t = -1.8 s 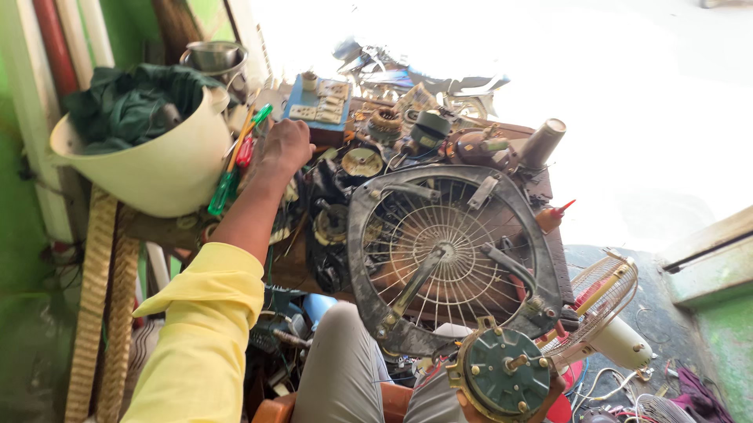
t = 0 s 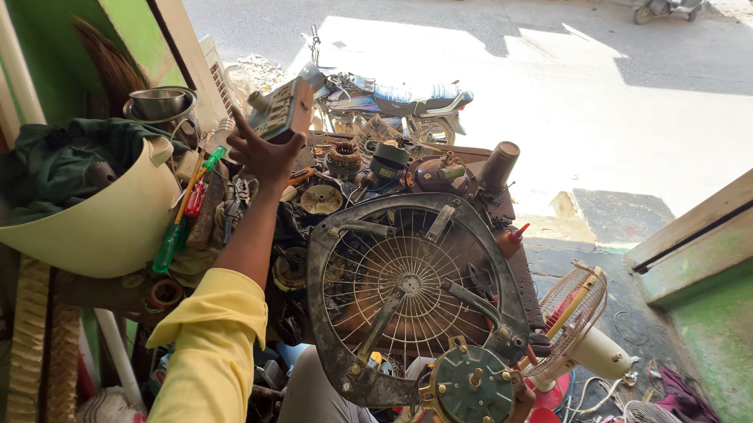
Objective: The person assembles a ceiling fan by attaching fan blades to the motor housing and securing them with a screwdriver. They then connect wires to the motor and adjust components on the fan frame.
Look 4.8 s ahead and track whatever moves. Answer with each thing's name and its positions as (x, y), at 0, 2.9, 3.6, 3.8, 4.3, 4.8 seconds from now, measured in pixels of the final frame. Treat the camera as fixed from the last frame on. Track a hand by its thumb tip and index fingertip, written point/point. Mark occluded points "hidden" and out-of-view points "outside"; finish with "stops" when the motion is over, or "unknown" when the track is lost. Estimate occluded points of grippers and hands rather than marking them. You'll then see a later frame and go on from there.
wooden switchboard box with bulb: (282, 112) (340, 155) stops
three-blade metal fan propeller: hidden (231, 169) (319, 302) (335, 317) (367, 359) (345, 337)
dark green fan motor: hidden hidden (459, 365) (459, 378) (456, 395) (475, 379)
left hand: (304, 131)/(235, 111) (221, 190)/(245, 117) (284, 306)/(332, 254) (326, 337)/(353, 264) (387, 387)/(399, 298) (353, 374)/(364, 276)

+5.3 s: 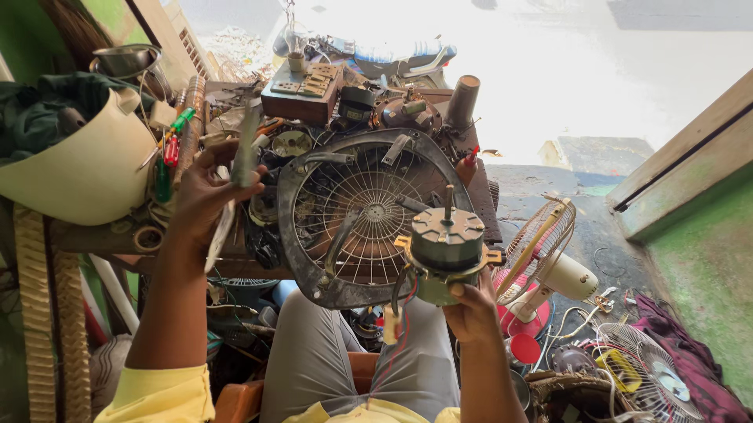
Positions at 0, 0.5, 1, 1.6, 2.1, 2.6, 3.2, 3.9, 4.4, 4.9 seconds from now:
three-blade metal fan propeller: (239, 176) (334, 205) (373, 206) (404, 177) (395, 179) (413, 181) (415, 180) (416, 187) stops
dark green fan motor: (447, 249) (406, 263) (411, 257) (424, 250) (413, 252) (416, 250) (416, 251) (416, 253) stops
left hand: (252, 179)/(246, 141) (329, 213)/(371, 172) (388, 214)/(404, 181) (370, 142)/(401, 167) (383, 196)/(389, 171) (400, 203)/(407, 169) (400, 193)/(408, 166) (402, 209)/(406, 176) (406, 217)/(413, 180) (401, 222)/(410, 186)
right hand: (455, 287)/(448, 244) (405, 300)/(414, 240) (409, 292)/(423, 237) (441, 269)/(438, 239) (432, 272)/(426, 241) (433, 271)/(430, 238) (433, 271)/(428, 242) (437, 273)/(427, 242) (428, 276)/(435, 240) (429, 274)/(429, 241)

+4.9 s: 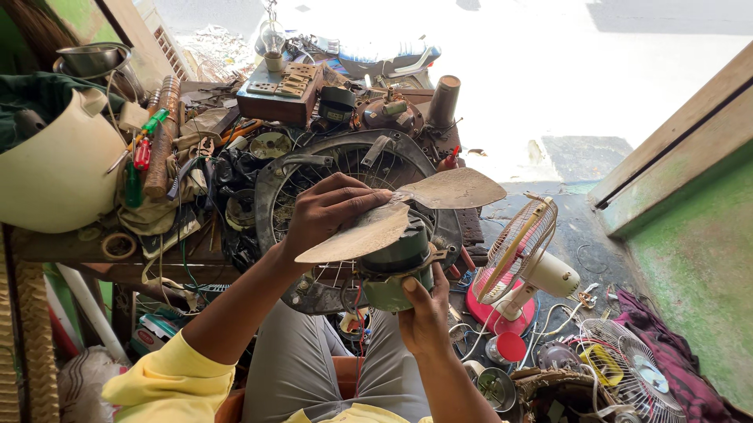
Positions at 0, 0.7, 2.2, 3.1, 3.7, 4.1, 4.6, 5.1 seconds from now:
three-blade metal fan propeller: (397, 200) (403, 207) (373, 213) (379, 204) (368, 200) (361, 147) (372, 139) (370, 136)
dark green fan motor: (397, 264) (401, 269) (375, 276) (382, 271) (376, 266) (373, 228) (369, 190) (362, 178)
left hand: (380, 229)/(388, 193) (385, 233)/(395, 198) (359, 241)/(372, 196) (348, 226)/(374, 196) (343, 217)/(358, 192) (352, 153)/(367, 135) (357, 148)/(373, 129) (359, 150)/(371, 125)
right hand: (411, 281)/(411, 246) (413, 282)/(414, 246) (386, 304)/(392, 257) (372, 286)/(396, 245) (356, 280)/(396, 230) (349, 217)/(385, 153) (363, 206)/(378, 162) (364, 191)/(392, 151)

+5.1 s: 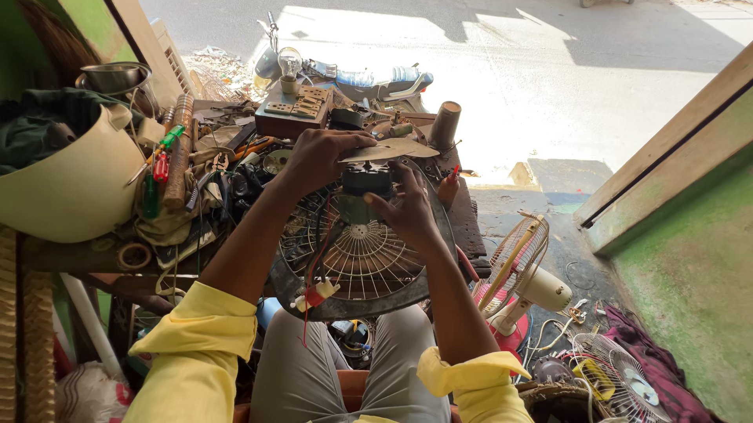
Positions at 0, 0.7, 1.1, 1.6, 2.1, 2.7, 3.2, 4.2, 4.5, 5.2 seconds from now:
right hand: (367, 201)/(394, 164) (373, 156)/(367, 159) (375, 154)/(372, 156) (374, 152)/(375, 147) (374, 154)/(371, 153) (378, 158)/(376, 155) (374, 158)/(374, 154) (365, 204)/(389, 156) (360, 207)/(389, 151) (354, 206)/(378, 155)

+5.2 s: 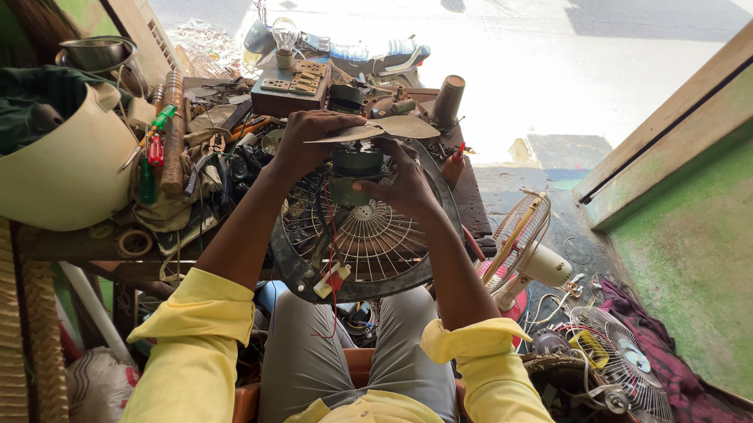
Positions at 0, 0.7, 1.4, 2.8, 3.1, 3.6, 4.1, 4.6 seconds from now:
left hand: (354, 136)/(362, 117) (346, 139)/(355, 122) (349, 143)/(350, 105) (352, 127)/(359, 128) (350, 127)/(360, 128) (358, 127)/(357, 127) (336, 153)/(345, 118) (352, 144)/(359, 123)
right hand: (355, 192)/(379, 139) (351, 196)/(372, 143) (342, 190)/(368, 141) (368, 140)/(360, 141) stops

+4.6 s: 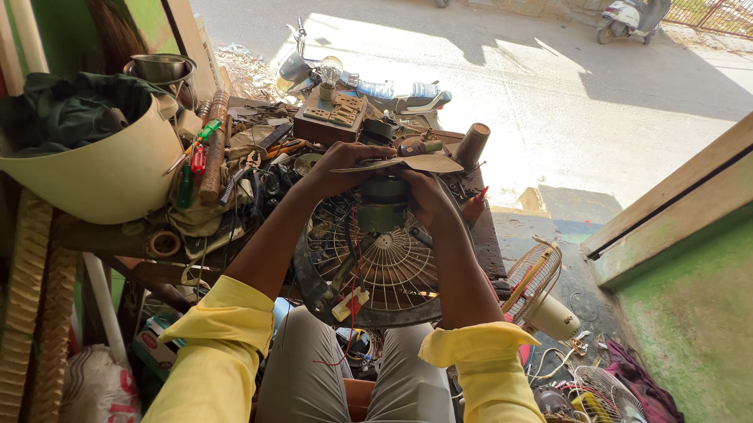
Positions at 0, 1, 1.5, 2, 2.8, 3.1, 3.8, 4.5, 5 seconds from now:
three-blade metal fan propeller: (393, 162) (409, 169) (402, 170) (402, 163) (399, 163) stops
green-handled screwdriver with yellow shaft: (198, 141) (198, 141) (200, 140) (180, 133) hidden hidden (451, 399) (464, 216) (468, 186)
left hand: (383, 170)/(392, 152) (391, 178)/(401, 162) (396, 176)/(408, 160) (389, 177)/(398, 161) (384, 169)/(394, 156) stops
right hand: (400, 168)/(390, 169) (213, 191)/(209, 175) (197, 184)/(195, 180) (187, 122)/(185, 109) (400, 370)/(383, 386) (383, 375)/(377, 386) outside/(454, 379) (487, 226)/(487, 216) (478, 188)/(500, 185)

